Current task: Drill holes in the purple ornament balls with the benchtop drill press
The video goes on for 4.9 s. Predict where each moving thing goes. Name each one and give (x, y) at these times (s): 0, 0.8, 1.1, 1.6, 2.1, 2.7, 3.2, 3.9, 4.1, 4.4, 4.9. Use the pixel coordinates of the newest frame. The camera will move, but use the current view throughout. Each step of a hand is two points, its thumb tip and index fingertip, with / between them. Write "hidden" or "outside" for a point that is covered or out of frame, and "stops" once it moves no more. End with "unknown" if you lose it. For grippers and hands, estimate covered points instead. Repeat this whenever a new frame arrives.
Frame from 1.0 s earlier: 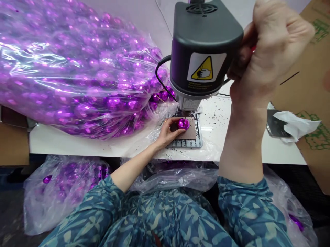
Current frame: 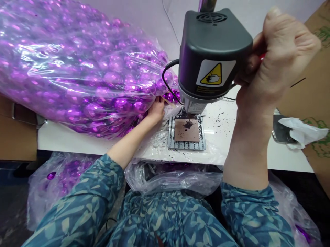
drill press lever with red knob: (250, 68) (252, 75) (253, 75) (252, 76) (249, 80) (230, 106) (226, 107) (248, 86) (249, 84) stops
purple ornament ball: hidden (183, 127) (186, 127) (187, 126) (188, 128) (188, 128) (188, 128) (186, 128) (175, 151) hidden hidden
left hand: (163, 107)/(165, 98) (184, 133)/(183, 120) (187, 133)/(186, 122) (189, 133)/(185, 121) (191, 134)/(187, 122) (190, 135)/(186, 123) (190, 135)/(186, 123) (190, 134)/(183, 123) (183, 160)/(178, 149) (170, 118)/(171, 119) (173, 110)/(172, 103)

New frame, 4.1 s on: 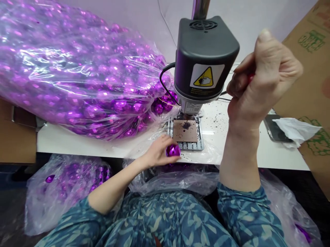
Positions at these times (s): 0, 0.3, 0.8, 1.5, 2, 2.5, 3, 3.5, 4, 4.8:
drill press lever with red knob: (239, 84) (239, 84) (240, 85) (241, 89) (233, 101) (222, 106) (219, 107) (237, 96) stops
purple ornament ball: hidden hidden (168, 107) (183, 125) (185, 129) (186, 128) (186, 128) (174, 150) hidden hidden
left hand: (181, 159)/(176, 149) (168, 119)/(170, 120) (171, 111)/(170, 104) (185, 131)/(181, 120) (188, 135)/(185, 122) (189, 136)/(185, 123) (188, 136)/(184, 123) (180, 158)/(174, 147) (162, 106)/(164, 103) (182, 128)/(178, 118)
right hand: (279, 5)/(236, 71) (292, 23)/(235, 72) (291, 33)/(235, 74) (305, 39)/(235, 78) (271, 63)/(230, 100) (247, 106)/(226, 123) (230, 123)/(218, 131) (267, 46)/(234, 85) (274, 49)/(232, 86) (272, 56)/(232, 89)

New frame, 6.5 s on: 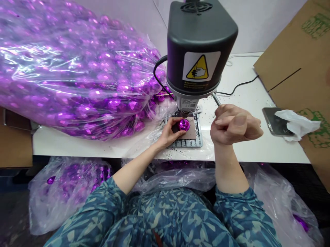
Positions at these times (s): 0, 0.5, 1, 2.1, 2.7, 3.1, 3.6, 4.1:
drill press lever with red knob: (218, 102) (239, 79) (237, 81) (235, 86) (235, 87) (235, 88) (235, 89) (222, 98)
purple ornament ball: (184, 125) (175, 140) hidden hidden hidden hidden hidden hidden
purple ornament ball: hidden hidden hidden (170, 118) (174, 123) (181, 124) (184, 125) (184, 125)
left hand: (187, 132)/(181, 120) (183, 146)/(177, 137) (166, 100)/(169, 98) (166, 111)/(173, 115) (178, 125)/(173, 116) (184, 128)/(181, 118) (187, 130)/(183, 119) (186, 131)/(183, 119)
right hand: (234, 117)/(218, 125) (275, 8)/(234, 63) (274, 17)/(230, 66) (280, 22)/(230, 72) (279, 30)/(230, 73) (277, 32)/(229, 75) (281, 30)/(230, 77) (263, 86)/(229, 115)

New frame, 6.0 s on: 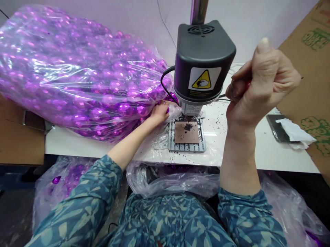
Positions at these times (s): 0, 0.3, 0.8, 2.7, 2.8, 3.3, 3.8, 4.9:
drill press lever with red knob: (238, 90) (237, 91) (236, 94) hidden (228, 75) (241, 67) stops
purple ornament ball: (167, 110) (173, 118) (182, 127) (178, 143) (179, 143) (177, 144) (176, 147) (177, 153)
left hand: (172, 110)/(171, 105) (171, 118)/(171, 112) (184, 131)/(181, 121) (174, 141)/(176, 135) (174, 141)/(176, 136) (173, 145)/(174, 138) (175, 152)/(172, 139) (174, 152)/(175, 146)
right hand: (268, 36)/(231, 78) (267, 44)/(231, 79) (266, 47)/(234, 82) unknown

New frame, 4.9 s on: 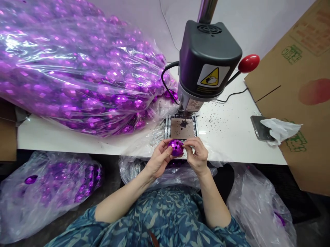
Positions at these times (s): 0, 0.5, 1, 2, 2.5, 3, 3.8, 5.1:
drill press lever with red knob: (242, 70) (242, 70) (242, 70) (239, 81) (237, 88) (224, 103) (221, 106) (234, 91)
purple ornament ball: (176, 148) (170, 140) (173, 127) (183, 127) (183, 126) (183, 126) (183, 126) hidden
left hand: (174, 146)/(173, 141) (167, 135)/(170, 133) (173, 127)/(171, 119) (186, 133)/(183, 121) stops

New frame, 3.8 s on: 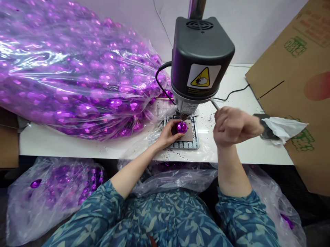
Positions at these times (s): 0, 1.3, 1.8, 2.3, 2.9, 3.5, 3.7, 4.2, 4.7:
drill press lever with red knob: (217, 107) (229, 92) (227, 95) (227, 94) (227, 95) (225, 98) (220, 103) (215, 108) (217, 105)
purple ornament ball: hidden hidden (165, 111) (166, 123) (179, 127) (182, 128) stops
right hand: (229, 110)/(223, 129) (261, 38)/(236, 87) (263, 42)/(235, 90) (262, 46)/(236, 90) (265, 48)/(239, 91) (262, 61)/(238, 101) (253, 85)/(233, 118) (229, 114)/(226, 130) (236, 106)/(228, 126)

